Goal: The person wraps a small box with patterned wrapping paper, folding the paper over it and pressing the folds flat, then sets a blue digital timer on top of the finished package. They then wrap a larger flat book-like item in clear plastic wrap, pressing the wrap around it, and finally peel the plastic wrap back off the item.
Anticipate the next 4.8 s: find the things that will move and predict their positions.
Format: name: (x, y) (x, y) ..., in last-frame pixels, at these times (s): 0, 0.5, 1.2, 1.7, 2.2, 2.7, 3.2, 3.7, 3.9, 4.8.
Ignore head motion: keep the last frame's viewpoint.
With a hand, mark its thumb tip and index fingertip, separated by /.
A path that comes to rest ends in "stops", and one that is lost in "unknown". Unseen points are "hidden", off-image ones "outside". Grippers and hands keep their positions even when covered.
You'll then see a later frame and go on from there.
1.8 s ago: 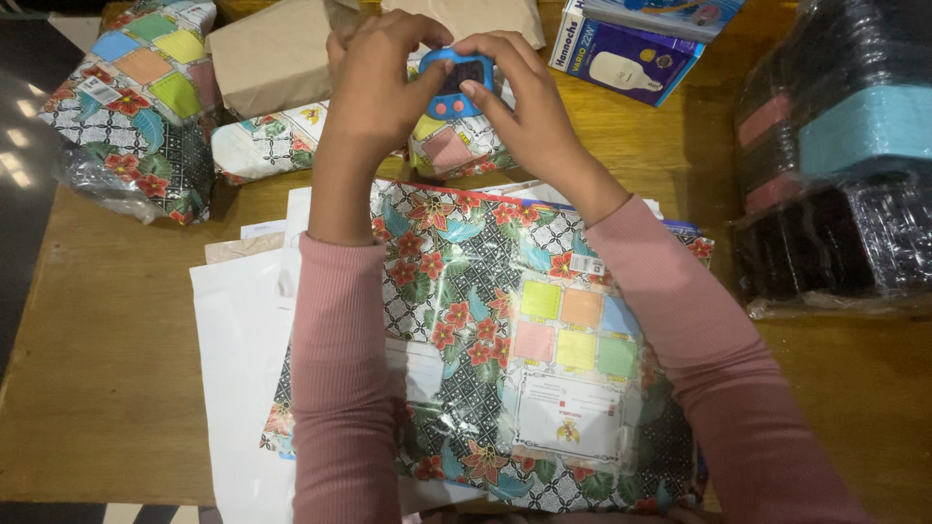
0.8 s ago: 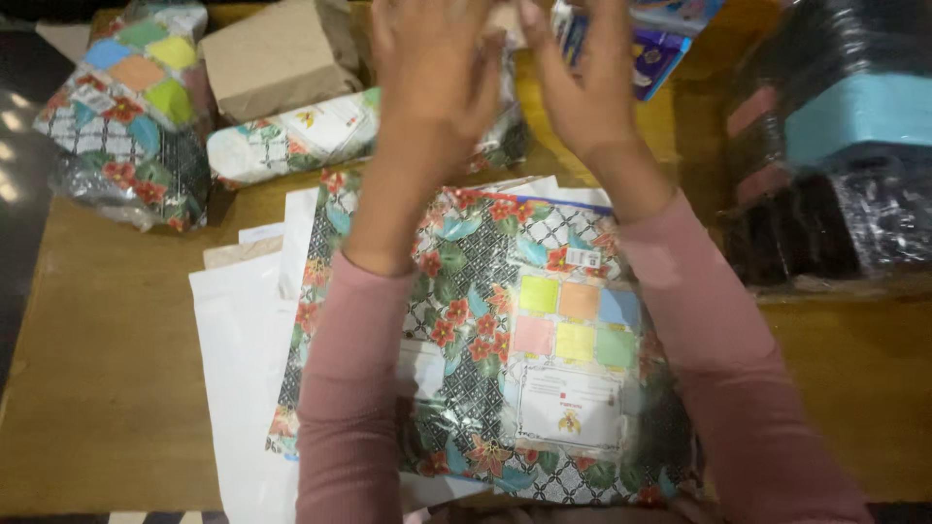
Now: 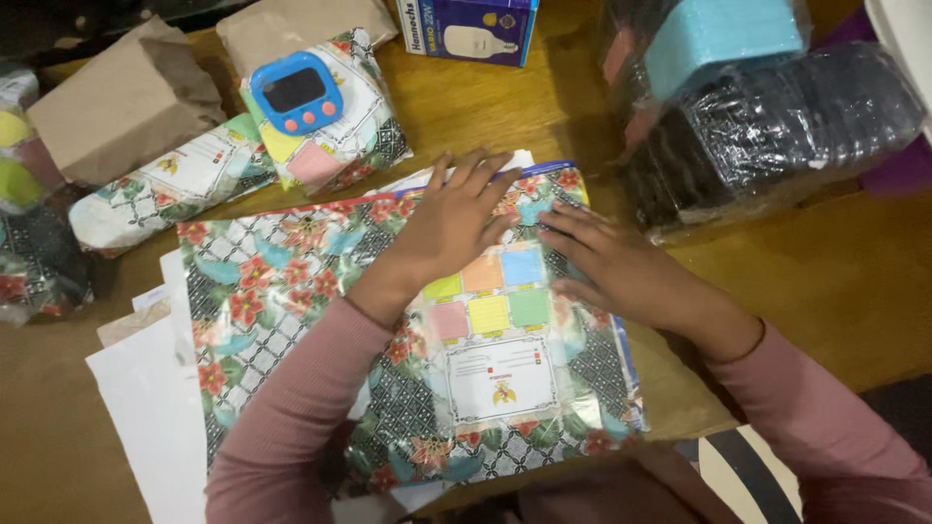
left hand: (515, 220)/(517, 172) (516, 214)/(513, 168) (516, 220)/(514, 172) (514, 219)/(512, 171) (513, 218)/(513, 169) (514, 218)/(513, 172) (513, 205)/(509, 187) (508, 206)/(505, 194) (507, 207)/(503, 194) (498, 196)/(501, 191)
right hand: (556, 291)/(543, 236) (615, 300)/(595, 265) (634, 292)/(618, 278) (613, 298)/(594, 268) (626, 310)/(597, 293) (626, 302)/(602, 287) (622, 297)/(607, 289) (605, 297)/(606, 290) (610, 297)/(619, 291) (625, 301)/(615, 287)

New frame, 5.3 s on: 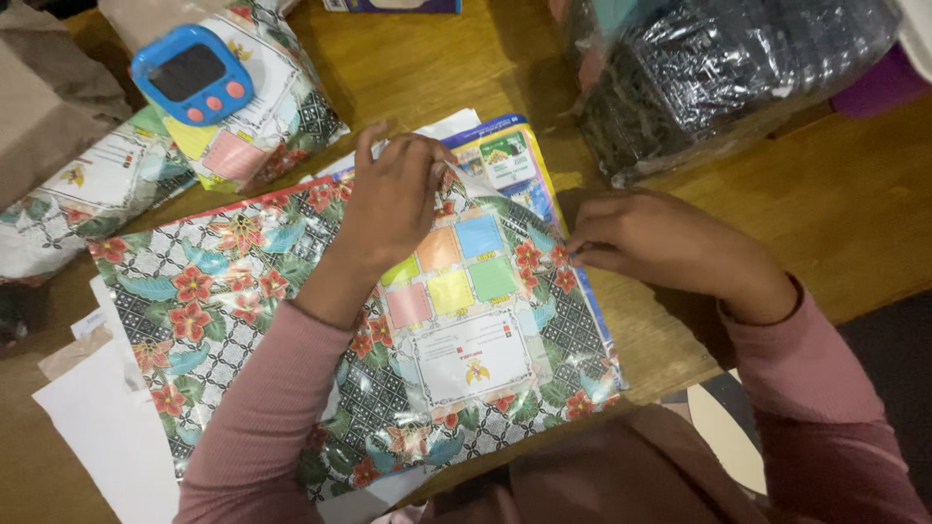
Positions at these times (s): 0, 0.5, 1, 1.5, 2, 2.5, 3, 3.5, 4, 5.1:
left hand: (439, 167)/(440, 159) (438, 166)/(441, 158) (436, 163)/(438, 159) (434, 164)/(432, 161) (431, 165)/(433, 163) (431, 174)/(431, 169) (427, 186)/(428, 176) (420, 193)/(425, 181) (413, 198)/(420, 189) (344, 252)/(310, 178)
right hand: (582, 266)/(574, 254) (578, 267)/(579, 254) (579, 267)/(580, 255) (575, 274)/(575, 262) (579, 277)/(563, 263) (588, 266)/(568, 260) (593, 258)/(568, 255) (593, 261)/(571, 255) (591, 262)/(572, 256) (551, 263)/(516, 245)

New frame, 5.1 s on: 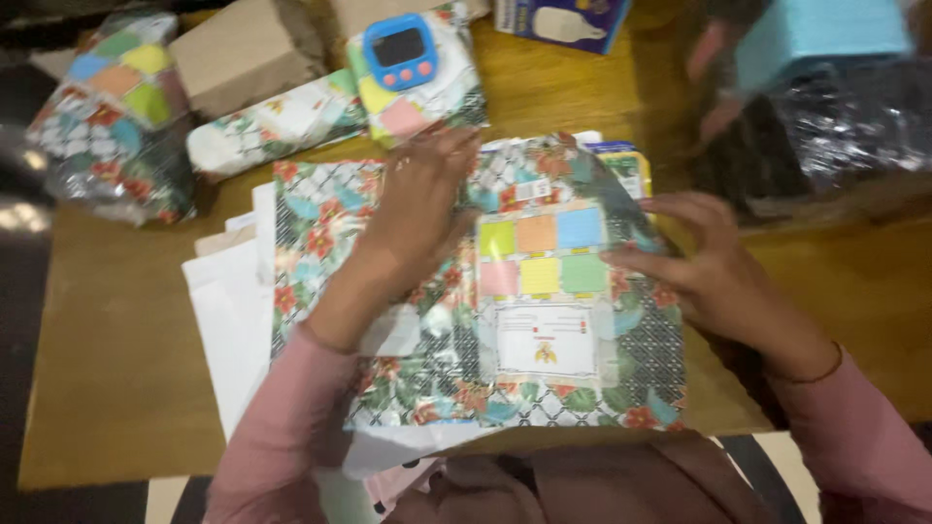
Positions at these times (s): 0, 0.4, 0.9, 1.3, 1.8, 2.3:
floral wrapping paper sheet: (473, 288) (518, 299) (537, 347) (506, 341) (474, 345) (467, 309)
colorful advertising flyer: (623, 166) (645, 248) (675, 360) (701, 458) (645, 411) (606, 373)
left hand: (466, 219)/(464, 148) (259, 313)/(272, 265) (311, 361)/(298, 283) (285, 322)/(296, 282) (274, 302)/(271, 266) (381, 510)/(394, 486)
right hand: (643, 281)/(618, 253) (680, 242)/(647, 228) (688, 224)/(675, 195) (667, 233)/(662, 203) (658, 232)/(643, 216) (614, 202)/(606, 187)

